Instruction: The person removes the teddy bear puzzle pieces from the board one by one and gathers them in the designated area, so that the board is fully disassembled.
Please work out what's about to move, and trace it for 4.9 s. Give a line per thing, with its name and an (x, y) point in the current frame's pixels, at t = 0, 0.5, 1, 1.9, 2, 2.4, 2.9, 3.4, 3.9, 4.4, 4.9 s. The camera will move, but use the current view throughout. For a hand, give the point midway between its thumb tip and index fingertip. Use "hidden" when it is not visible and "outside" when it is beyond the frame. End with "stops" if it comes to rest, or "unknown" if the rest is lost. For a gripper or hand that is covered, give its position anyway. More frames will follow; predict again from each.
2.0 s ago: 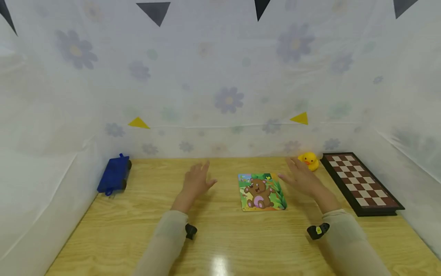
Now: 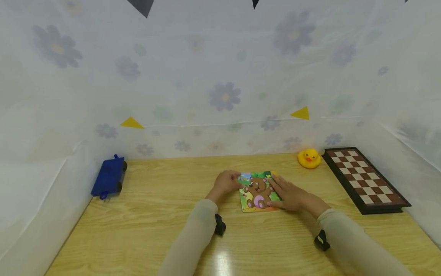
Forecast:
blue and green corner puzzle piece: (245, 179) (246, 179) (246, 179) (245, 179) (245, 179) (245, 179) (246, 179) (245, 178) (242, 175) (225, 168) (225, 168)
left hand: (245, 180) (245, 181) (248, 183) (246, 183) (246, 183) (246, 183) (247, 182) (243, 177) (239, 172) (224, 165) (223, 165)

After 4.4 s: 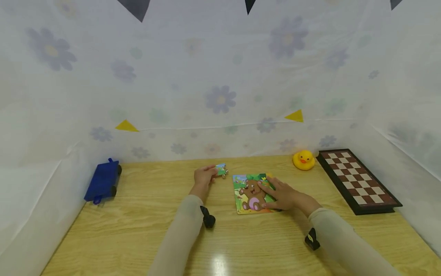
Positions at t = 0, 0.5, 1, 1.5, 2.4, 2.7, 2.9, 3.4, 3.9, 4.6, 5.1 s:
left hand: (220, 168) (219, 168) (218, 169) (219, 170) (231, 171) (239, 174) (243, 176) (246, 181) (248, 183) stops

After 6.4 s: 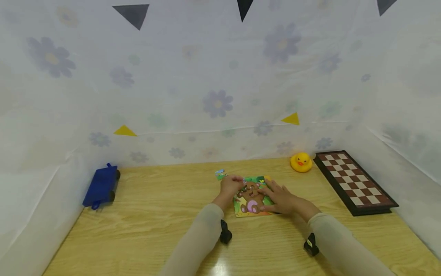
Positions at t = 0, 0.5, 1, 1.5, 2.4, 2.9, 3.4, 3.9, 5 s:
brown and green bear-head puzzle piece: (250, 182) (250, 182) (250, 182) (251, 182) (251, 181) (247, 183) (235, 181) (216, 174) (204, 177)
left hand: (247, 182) (247, 181) (247, 182) (247, 182) (246, 181) (242, 182) (228, 180) (210, 174) (197, 176)
right hand: (261, 199) (262, 198) (264, 196) (269, 194) stops

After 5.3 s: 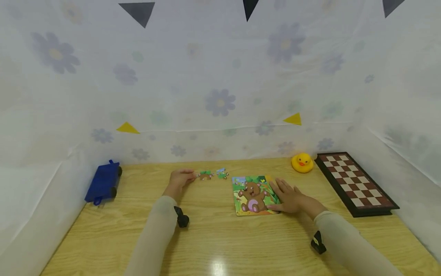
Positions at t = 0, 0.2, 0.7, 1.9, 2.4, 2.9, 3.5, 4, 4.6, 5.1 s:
left hand: (196, 173) (196, 173) (205, 169) (251, 179) (259, 182) (260, 184) (261, 183) (261, 182) (263, 182) (265, 182)

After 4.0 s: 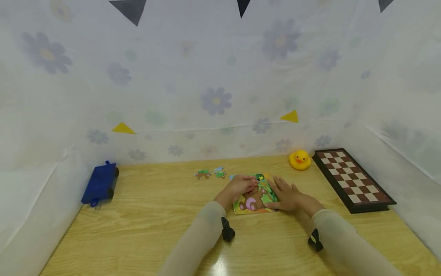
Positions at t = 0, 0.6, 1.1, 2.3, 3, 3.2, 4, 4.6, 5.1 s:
green and yellow corner puzzle piece: (260, 179) (260, 179) (261, 179) (260, 178) (253, 175) (246, 174) (208, 174) (184, 176) (186, 176)
left hand: (259, 180) (260, 181) (262, 180) (260, 179) (252, 175) (245, 175) (205, 175) (182, 177) (182, 176)

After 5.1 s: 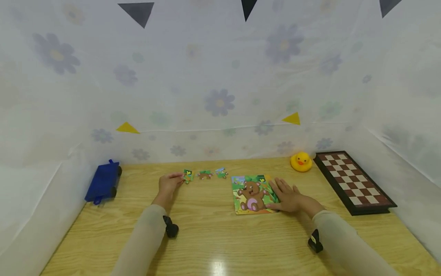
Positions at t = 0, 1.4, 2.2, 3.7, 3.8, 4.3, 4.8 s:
left hand: (185, 176) (191, 170) (221, 173) (242, 192) (242, 192) (242, 193) (243, 189)

